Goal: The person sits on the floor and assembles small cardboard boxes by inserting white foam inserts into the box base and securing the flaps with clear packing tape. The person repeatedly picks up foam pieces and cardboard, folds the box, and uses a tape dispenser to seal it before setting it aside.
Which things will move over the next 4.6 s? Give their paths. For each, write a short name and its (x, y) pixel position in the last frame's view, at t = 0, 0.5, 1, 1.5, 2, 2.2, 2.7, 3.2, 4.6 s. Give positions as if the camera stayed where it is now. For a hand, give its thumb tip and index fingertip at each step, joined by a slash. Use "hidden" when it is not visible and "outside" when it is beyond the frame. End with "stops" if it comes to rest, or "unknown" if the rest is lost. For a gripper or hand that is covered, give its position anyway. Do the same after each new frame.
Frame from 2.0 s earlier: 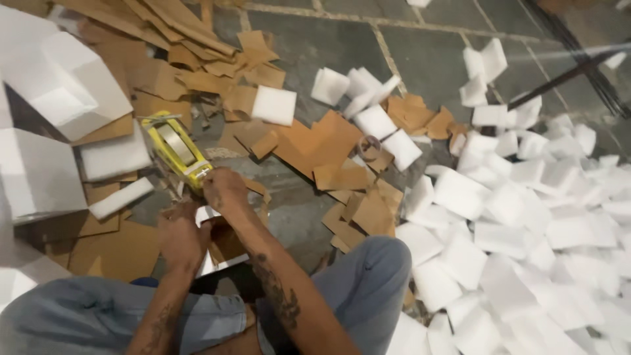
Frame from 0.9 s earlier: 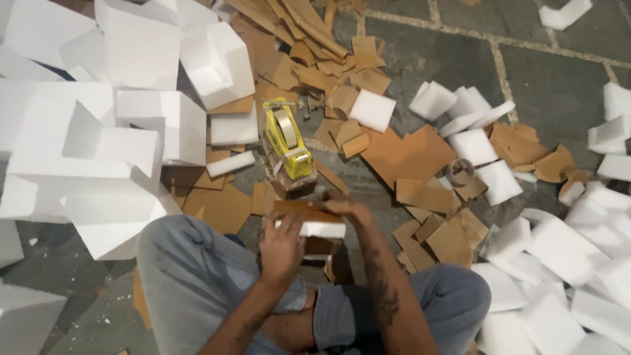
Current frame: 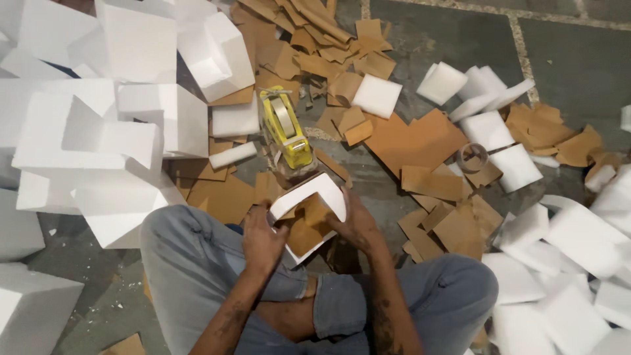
cardboard-covered foam corner box: (308, 217) (314, 228) (316, 223) (310, 217) (309, 211) (312, 210) (311, 208) (311, 204) (315, 211)
left hand: (285, 227)/(268, 202) (310, 208)/(325, 183) (306, 208)/(314, 181) (304, 206)/(307, 184) (298, 192)/(305, 175) (301, 192)/(307, 174) (309, 198)/(306, 176) (301, 196)/(304, 173) (309, 204)/(304, 175)
right hand: (327, 218)/(341, 186) (318, 227)/(330, 184) (325, 221)/(331, 182) (325, 218)/(328, 182) (332, 199)/(326, 176) (336, 169)/(329, 148) (325, 147)/(331, 160) (321, 203)/(333, 212) (310, 156)/(310, 162)

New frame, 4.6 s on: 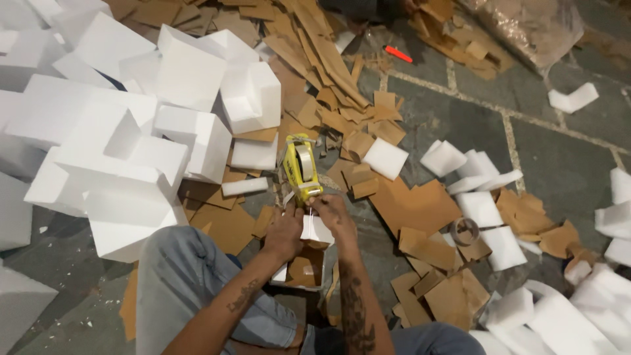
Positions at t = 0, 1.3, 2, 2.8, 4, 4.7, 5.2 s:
cardboard-covered foam corner box: (306, 251) (307, 252) (308, 254) (300, 241) (314, 245) stops
left hand: (300, 244)/(300, 214) (287, 250)/(274, 229) (294, 253)/(281, 218) (284, 242)/(287, 216) (294, 239)/(292, 209) (295, 240)/(292, 212) (290, 245)/(291, 210)
right hand: (308, 197)/(307, 202) (327, 263)/(337, 239) (322, 259)/(341, 234) (330, 214)/(333, 206) (304, 243)/(300, 245) (301, 248)/(302, 251) (290, 252)/(291, 247)

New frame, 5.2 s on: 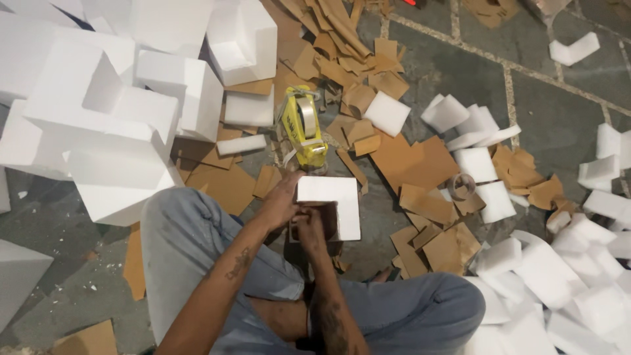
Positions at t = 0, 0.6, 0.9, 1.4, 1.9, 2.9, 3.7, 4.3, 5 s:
cardboard-covered foam corner box: (326, 207) (316, 202) (323, 201) (328, 201) (329, 204) (334, 226) (322, 228) (334, 230) (312, 224)
left hand: (303, 207)/(304, 172) (307, 199)/(305, 174) (307, 198)/(310, 172) (309, 203)/(317, 175) (310, 203)/(311, 170) (316, 225)/(320, 195) (312, 278)/(301, 246) (326, 259)/(313, 217) (305, 188)/(296, 185)
right hand: (301, 214)/(301, 209) (315, 158)/(314, 160) (314, 156)/(314, 162) (314, 161)/(314, 160) (316, 156)/(315, 163) (312, 189)/(316, 182) (359, 216)/(349, 209) (371, 234)/(365, 221) (336, 199)/(334, 195)

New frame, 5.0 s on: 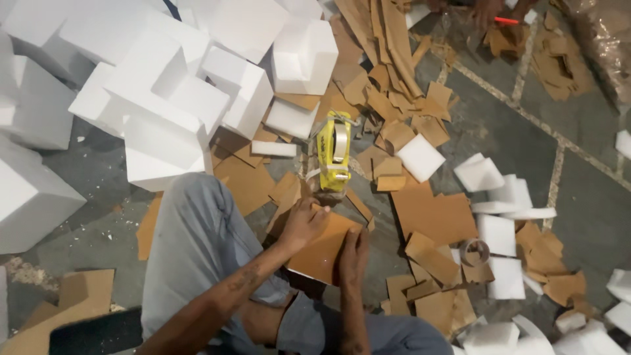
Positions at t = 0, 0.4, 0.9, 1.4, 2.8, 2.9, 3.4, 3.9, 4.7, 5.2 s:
cardboard-covered foam corner box: (321, 247) (322, 234) (325, 233) (330, 235) (326, 256) (326, 255) (332, 266) (348, 287) hidden hidden
left hand: (326, 210)/(319, 204) (322, 200)/(313, 193) (323, 200)/(316, 194) (335, 212)/(311, 188) (350, 284)/(345, 259) (343, 288)/(340, 263) (343, 337)/(350, 292) (330, 308)/(326, 252) (302, 275)/(301, 259) (226, 147)/(193, 104)
right hand: (353, 230)/(352, 225) (360, 195)/(361, 191) (358, 192)/(351, 197) (337, 223)/(349, 237) (356, 239)/(356, 243) (359, 242)/(352, 246) (367, 259)/(352, 253) (325, 254)/(317, 242) (219, 270)/(220, 249) (376, 288)/(370, 281)

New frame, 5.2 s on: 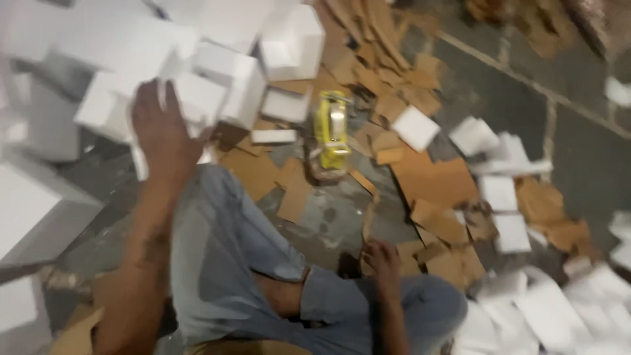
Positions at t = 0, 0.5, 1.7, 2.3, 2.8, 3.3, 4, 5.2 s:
notched white foam corner block: (158, 71) (162, 106) (218, 153) (156, 110) (148, 123) (252, 131) (335, 222) (355, 209)
L-shaped cardboard sheet: (434, 180) (434, 180) (487, 166) (385, 210) (360, 218) (350, 207) (350, 207) (315, 183)
left hand: (210, 130)/(169, 88) (181, 158)/(141, 143) (248, 206)/(222, 183) (236, 177)/(197, 153) (159, 151)/(114, 156) (231, 153)/(197, 141) (325, 186)/(313, 160) (310, 202)/(296, 187)
right hand: (377, 247)/(370, 242) (389, 208)/(397, 199) (479, 203)/(480, 202) (392, 218)/(383, 219) (368, 227)/(372, 228) (375, 218)/(383, 215) (356, 219)/(387, 193) (372, 211)/(384, 187)

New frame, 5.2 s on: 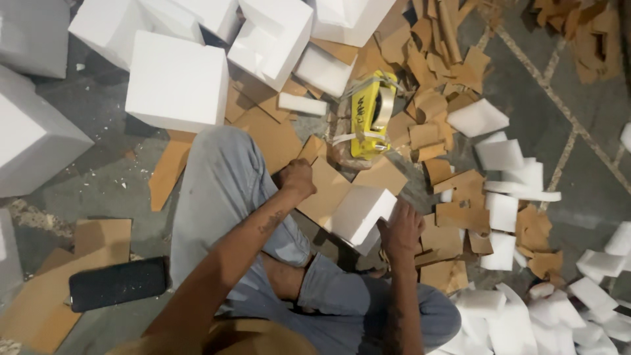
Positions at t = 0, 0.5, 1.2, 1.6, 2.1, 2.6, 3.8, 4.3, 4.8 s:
notched white foam corner block: (363, 216) (363, 216) (365, 216) (364, 214) (372, 212) (373, 219) (381, 223) (370, 218) (363, 214)
L-shaped cardboard sheet: (340, 189) (344, 186) (346, 186) (348, 184) (354, 182) (364, 179) (384, 165) (388, 173) (401, 191)
left hand: (313, 190)/(302, 169) (316, 192)/(302, 167) (318, 192)/(302, 166) (319, 189)/(304, 163) (335, 167)/(341, 179) (332, 168)/(349, 178) (370, 184)/(349, 185) (362, 183)/(345, 189) (354, 200)/(351, 189)
right hand: (378, 221)/(400, 201) (378, 219)/(400, 197) (380, 220)/(399, 196) (380, 218)/(400, 196) (386, 214)/(405, 193) (390, 221)/(403, 204) (392, 221)/(406, 198) (382, 218)/(399, 193) (378, 216)/(396, 193)

